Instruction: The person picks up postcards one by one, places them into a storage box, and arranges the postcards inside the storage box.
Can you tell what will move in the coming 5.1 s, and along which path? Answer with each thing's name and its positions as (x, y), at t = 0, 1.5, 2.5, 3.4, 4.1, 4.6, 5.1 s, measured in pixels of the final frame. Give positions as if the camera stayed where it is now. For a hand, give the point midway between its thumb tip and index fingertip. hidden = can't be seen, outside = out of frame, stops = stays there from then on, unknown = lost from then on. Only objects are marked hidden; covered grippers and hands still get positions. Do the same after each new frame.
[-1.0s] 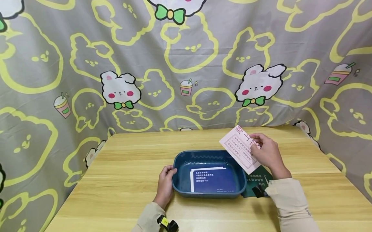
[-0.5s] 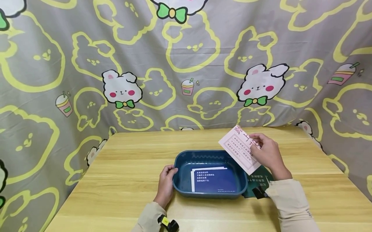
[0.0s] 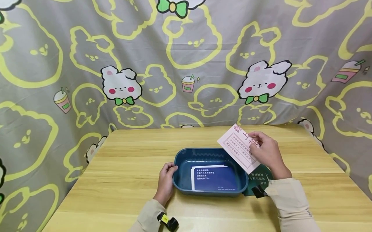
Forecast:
pink postcard with red lettering: (239, 148) (233, 151) (225, 157) (220, 164) (218, 172) (217, 175) (217, 177)
right hand: (253, 140) (244, 142) (234, 147) (226, 154) (220, 162) (219, 165) (218, 168)

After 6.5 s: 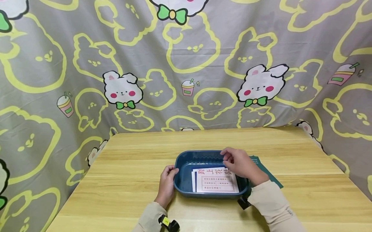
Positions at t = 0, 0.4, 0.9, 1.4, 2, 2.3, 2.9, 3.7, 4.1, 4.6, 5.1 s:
green postcard with planet drawing: (263, 171) (263, 171) (259, 176) (259, 168) (259, 154) (259, 151) (257, 148) (246, 147) (239, 151) (233, 153) (228, 156)
right hand: (224, 159) (248, 150) (259, 171) (264, 167) (270, 149) (269, 146) (267, 142) (258, 141) (250, 144) (244, 147) (238, 149)

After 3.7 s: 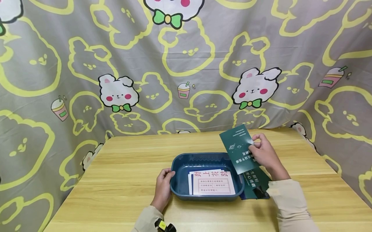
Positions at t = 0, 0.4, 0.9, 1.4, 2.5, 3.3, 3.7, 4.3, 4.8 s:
green postcard with planet drawing: (241, 149) (234, 153) (228, 155) (224, 158) (217, 168) (216, 174) (215, 175) (216, 179) (216, 180)
right hand: (253, 143) (246, 146) (239, 149) (234, 151) (224, 159) (219, 165) (219, 167) (218, 171) (219, 173)

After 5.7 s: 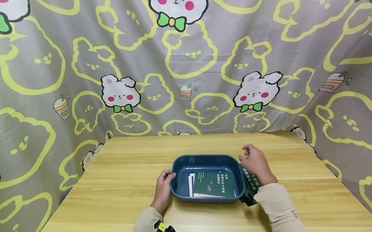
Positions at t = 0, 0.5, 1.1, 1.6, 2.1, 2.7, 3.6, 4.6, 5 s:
green postcard with large white slogan: (254, 181) (255, 181) (257, 175) (255, 167) (256, 161) (256, 159) (254, 155) (250, 155) (249, 154)
right hand: (242, 154) (255, 174) (258, 164) (262, 156) (263, 150) (263, 148) (262, 145) (258, 142) (257, 141)

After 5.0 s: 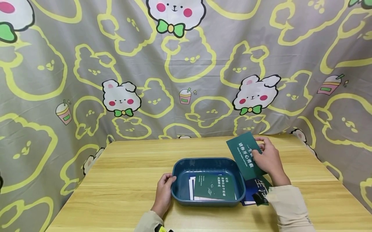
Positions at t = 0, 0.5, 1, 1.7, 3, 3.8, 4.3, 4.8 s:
green postcard with large white slogan: (247, 156) (245, 155) (237, 158) (227, 162) (216, 179) (216, 184) (216, 184) (214, 187)
right hand: (257, 144) (255, 143) (245, 147) (234, 151) (217, 171) (216, 176) (217, 177) (216, 171)

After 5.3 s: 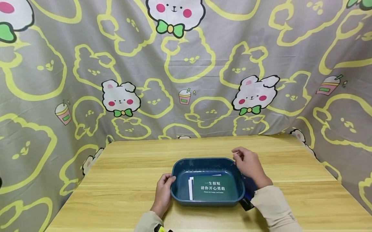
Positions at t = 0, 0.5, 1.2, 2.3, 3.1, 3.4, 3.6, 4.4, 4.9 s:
blue postcard with large white characters: (251, 186) (253, 183) (256, 175) (253, 166) (247, 165) (245, 166) (243, 165) (237, 166) (231, 166)
right hand: (234, 154) (252, 176) (260, 166) (262, 155) (252, 154) (251, 154) (248, 154) (242, 154) (237, 155)

